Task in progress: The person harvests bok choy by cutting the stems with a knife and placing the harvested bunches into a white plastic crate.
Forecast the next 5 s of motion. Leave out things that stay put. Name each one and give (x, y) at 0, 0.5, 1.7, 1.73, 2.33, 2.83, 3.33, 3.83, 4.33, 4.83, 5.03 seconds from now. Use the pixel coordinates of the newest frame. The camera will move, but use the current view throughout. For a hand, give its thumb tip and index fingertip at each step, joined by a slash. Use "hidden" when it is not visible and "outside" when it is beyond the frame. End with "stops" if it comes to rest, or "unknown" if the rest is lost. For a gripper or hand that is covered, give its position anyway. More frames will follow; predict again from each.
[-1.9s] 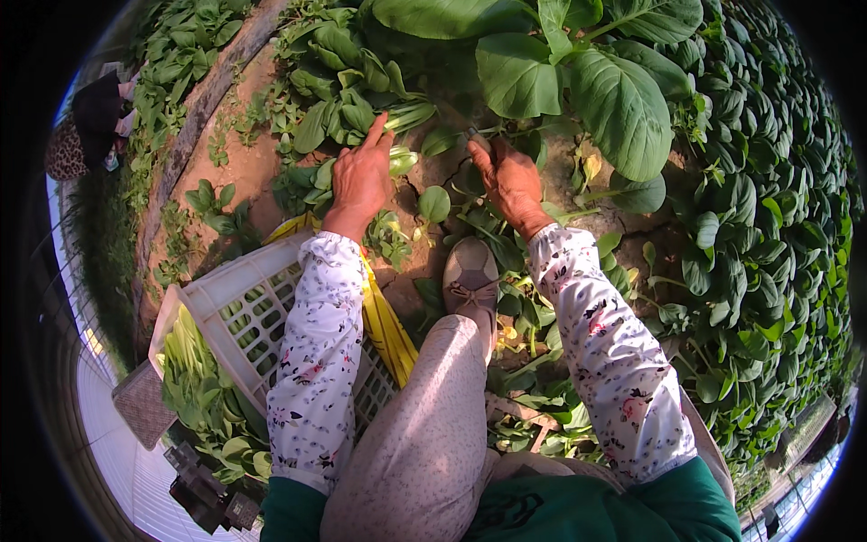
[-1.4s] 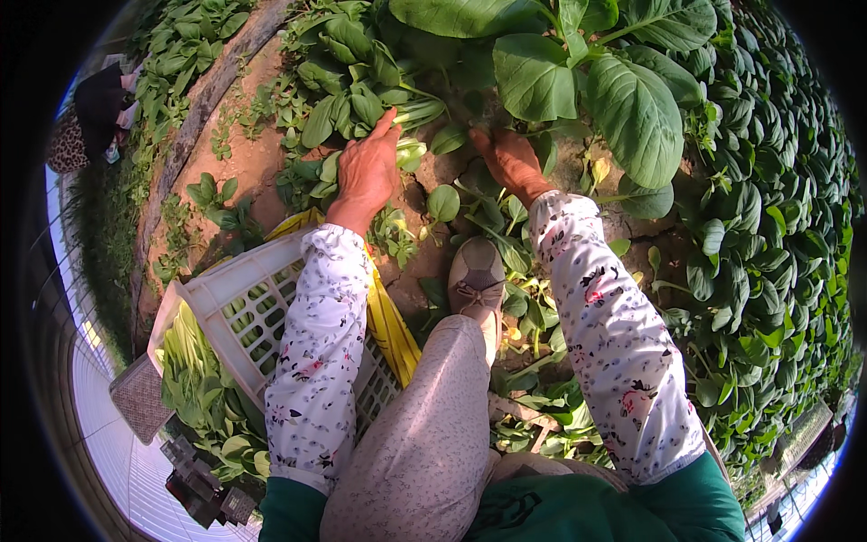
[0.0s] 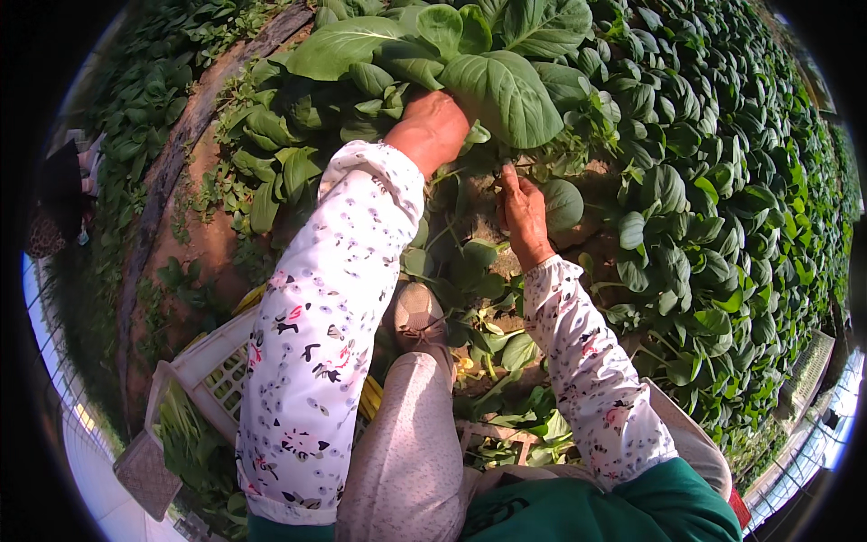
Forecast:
curved knife with wooden handle: (507, 163) (494, 134) (497, 152) (502, 154) (475, 160) (425, 132) (424, 137) (455, 115) (482, 135) (464, 151) (407, 135)
bunch of bok choy: hidden (389, 133) (373, 162) (369, 162) (274, 225) (336, 137) (321, 155) (342, 204) (355, 236) (351, 210) (334, 164)
large leafy bok choy plant: (461, 61) (424, 78) (380, 102) (373, 105) (167, 268) stops
left hand: (434, 139)/(445, 127) (389, 137)/(405, 107) (378, 177)/(386, 132) (379, 181)/(387, 130) (286, 232)/(278, 190) (343, 141)/(345, 132) (332, 160)/(333, 141) (360, 214)/(355, 162) (381, 252)/(383, 189) (372, 215)/(364, 179) (342, 168)/(337, 158)
right hand: (509, 167)/(499, 185) (489, 138)/(491, 152) (494, 162)/(505, 163) (497, 165)/(508, 166) (473, 180)/(495, 190) (425, 142)/(446, 150) (415, 133)/(424, 158) (455, 135)/(445, 156) (462, 179)/(468, 165) (460, 185)/(477, 183) (395, 153)/(425, 172)

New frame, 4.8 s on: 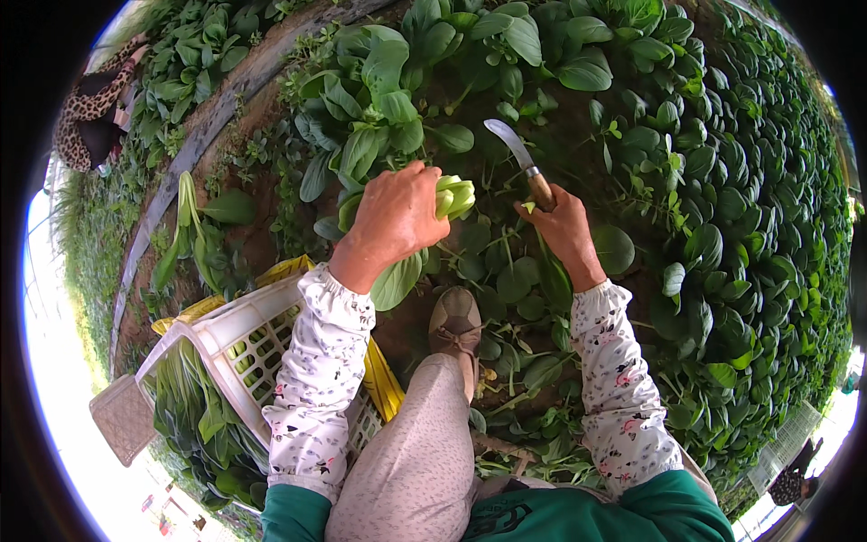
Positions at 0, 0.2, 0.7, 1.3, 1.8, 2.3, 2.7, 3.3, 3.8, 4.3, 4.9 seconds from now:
curved knife with wooden handle: (530, 169) (477, 142) (443, 144) (519, 119) (507, 156) (531, 142) (488, 140) (438, 137) (436, 164) (540, 107) (773, 199)
bunch of bok choy: (413, 206) (399, 154) (366, 169) (410, 225) (410, 243) (420, 256) (437, 252) (354, 183) (353, 187) (407, 252) (540, 379)
left hand: (435, 215)/(432, 177) (407, 160)/(403, 148) (379, 174)/(373, 142) (426, 245)/(433, 181) (418, 273)/(442, 212) (426, 260)/(442, 209) (443, 238)/(458, 194) (366, 190)/(343, 125) (370, 193)/(351, 146) (412, 247)/(421, 175) (538, 394)/(590, 255)
right hand: (521, 202)/(536, 204) (463, 157)/(485, 181) (444, 151)/(458, 161) (509, 144)/(502, 150) (513, 188)/(514, 194) (522, 172)/(510, 163) (470, 173)/(476, 180) (438, 148)/(454, 155) (440, 171)/(457, 186) (520, 136)/(522, 136) (699, 259)/(687, 243)

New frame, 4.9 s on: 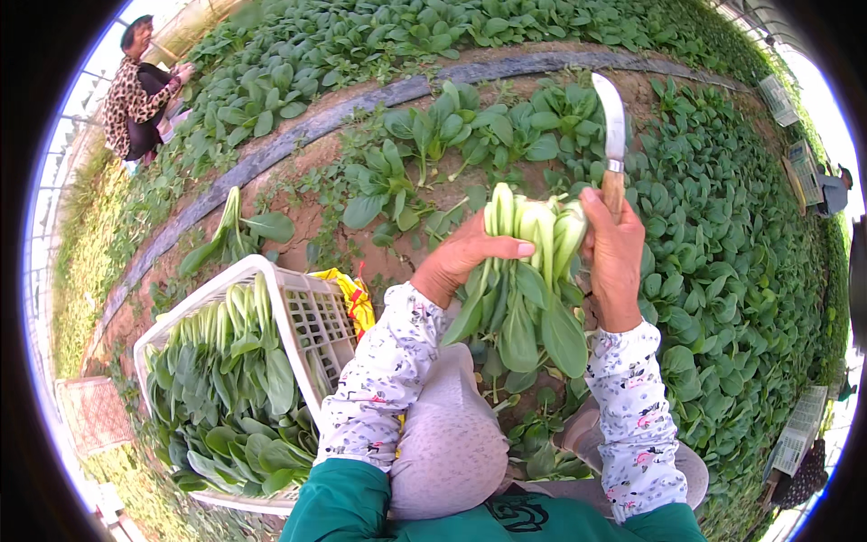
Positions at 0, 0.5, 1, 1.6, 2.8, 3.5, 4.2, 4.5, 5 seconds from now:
curved knife with wooden handle: (615, 163) (620, 195) (536, 162) (268, 269) (606, 223) (571, 231) (501, 241) (437, 198) (431, 196)
bunch of bok choy: (528, 271) (479, 363) (329, 459) (188, 443) (273, 379) (262, 371) (233, 385) stops
bunch of bok choy: hidden hidden hidden hidden hidden hidden (393, 160) (391, 187) (389, 185)
left hand: (528, 245)/(543, 207) (526, 333)/(538, 267) (364, 497)/(365, 377) (164, 424)/(154, 371) (270, 378)/(244, 338) (319, 383)/(307, 348) (407, 180)/(405, 174) (397, 207)/(395, 197) (395, 206)/(392, 196)
right hand: (587, 193)/(586, 196) (576, 257)/(592, 228) (476, 274)/(499, 202) (281, 336)/(314, 278) (593, 260)/(581, 252) (561, 262)/(558, 268) (503, 253)/(503, 265) (441, 211)/(450, 213) (430, 203)/(439, 212)

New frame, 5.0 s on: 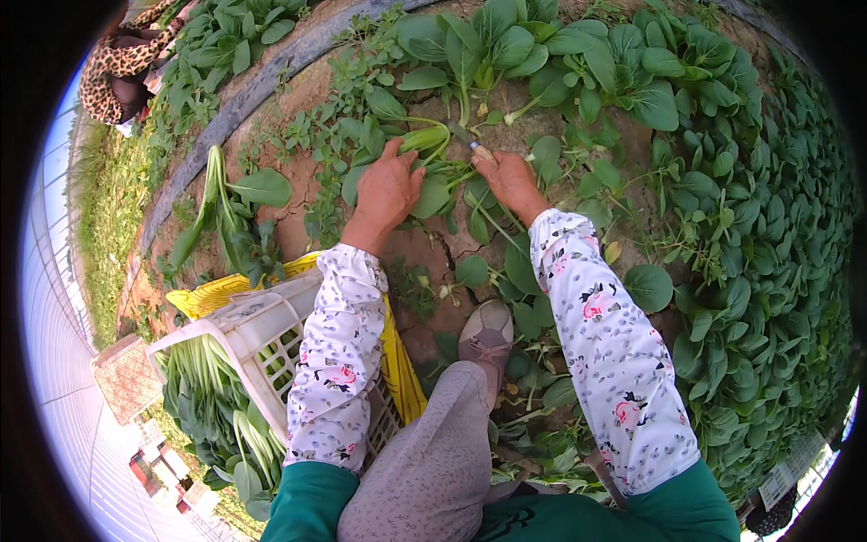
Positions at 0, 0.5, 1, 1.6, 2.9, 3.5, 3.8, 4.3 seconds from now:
curved knife with wooden handle: (474, 146) (534, 127) (545, 138) (515, 112) (556, 134) (570, 124) (560, 105) (538, 103)
bunch of bok choy: (409, 141) (469, 158) (469, 142) (411, 135) (444, 200) (498, 108) (449, 77) (442, 109)
left hand: (420, 173)/(415, 156) (450, 193)/(446, 177) (491, 162)/(501, 149) (430, 144)/(441, 116) (472, 220)/(496, 170) (521, 124)/(530, 113) (479, 83)/(479, 78) (466, 113)/(480, 90)
right hand: (473, 161)/(485, 168) (530, 153)/(525, 160) (552, 146)/(533, 169) (515, 123)/(522, 133) (534, 153)/(535, 161) (567, 127)/(556, 148) (563, 110)/(552, 135) (529, 114)/(538, 127)

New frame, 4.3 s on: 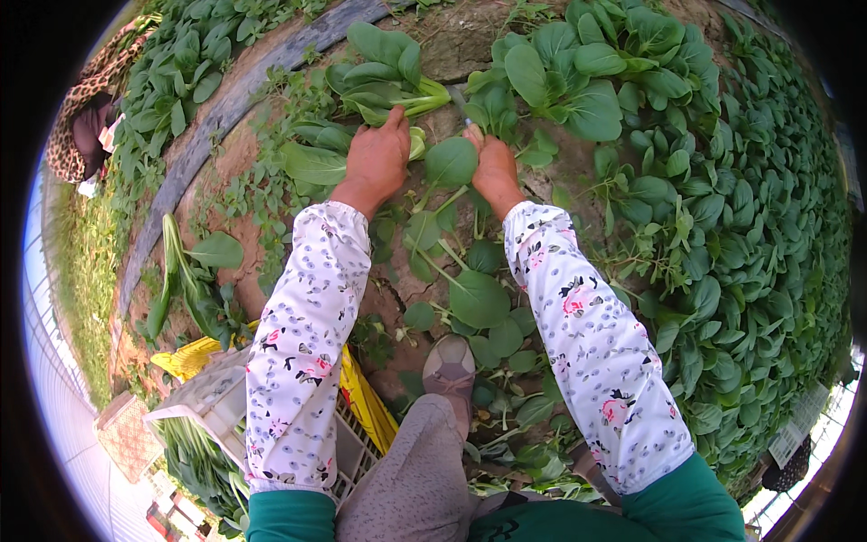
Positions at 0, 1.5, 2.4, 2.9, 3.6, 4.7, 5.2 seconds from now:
curved knife with wooden handle: (469, 122) (575, 168) (587, 178) (541, 142) (665, 232) hidden hidden
bunch of bok choy: (366, 152) (420, 281) (519, 144) (427, 144) (483, 319) outside outside
left hand: (391, 151)/(402, 123) (446, 305)/(468, 246) (538, 164)/(544, 152) (463, 156)/(464, 136) (503, 360)/(551, 292) outside outside
right hand: (460, 136)/(473, 146) (534, 224)/(546, 201) (581, 193)/(571, 209) (540, 150)/(536, 170) (645, 270)/(624, 258) outside unknown

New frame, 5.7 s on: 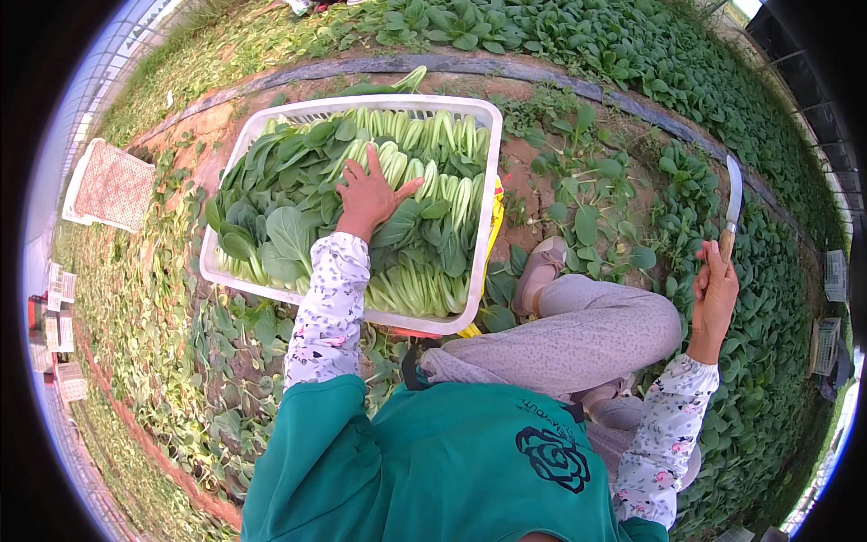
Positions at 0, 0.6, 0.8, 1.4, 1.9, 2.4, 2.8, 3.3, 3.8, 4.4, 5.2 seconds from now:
curved knife with wooden handle: (730, 225) (740, 240) (667, 206) (450, 233) (531, 171) (537, 189) (656, 210) (771, 435) outside outside outside
white plastic crate: (352, 210) (352, 210) (363, 198) (354, 209) (394, 219) (394, 234) (517, 213) (564, 202) (666, 331) (679, 404) (679, 404)
bunch of bok choy: (440, 214) (440, 214) (440, 214) (416, 212) (470, 190) (460, 195) (597, 198) (648, 214) hidden hidden hidden
bunch of bok choy: (379, 183) (360, 175) (364, 175) (338, 184) (391, 184) (383, 182) (536, 157) (593, 167) hidden hidden hidden
left hand: (418, 185)/(365, 148) (390, 180)/(343, 139) (258, 147)/(238, 134) (195, 242)/(193, 236) (234, 319)/(235, 325) (252, 324)/(242, 328) (313, 252)/(313, 249) (532, 76)/(520, 68) (738, 307)/(744, 300) (694, 518)/(704, 517) outside
right hand: (716, 243)/(706, 242) (710, 250)/(704, 253) (628, 229)/(624, 233) (457, 268)/(470, 258) (529, 201)/(532, 194) (557, 224)/(559, 215) (656, 243)/(660, 234) (753, 428)/(752, 431) outside outside outside/(516, 535)

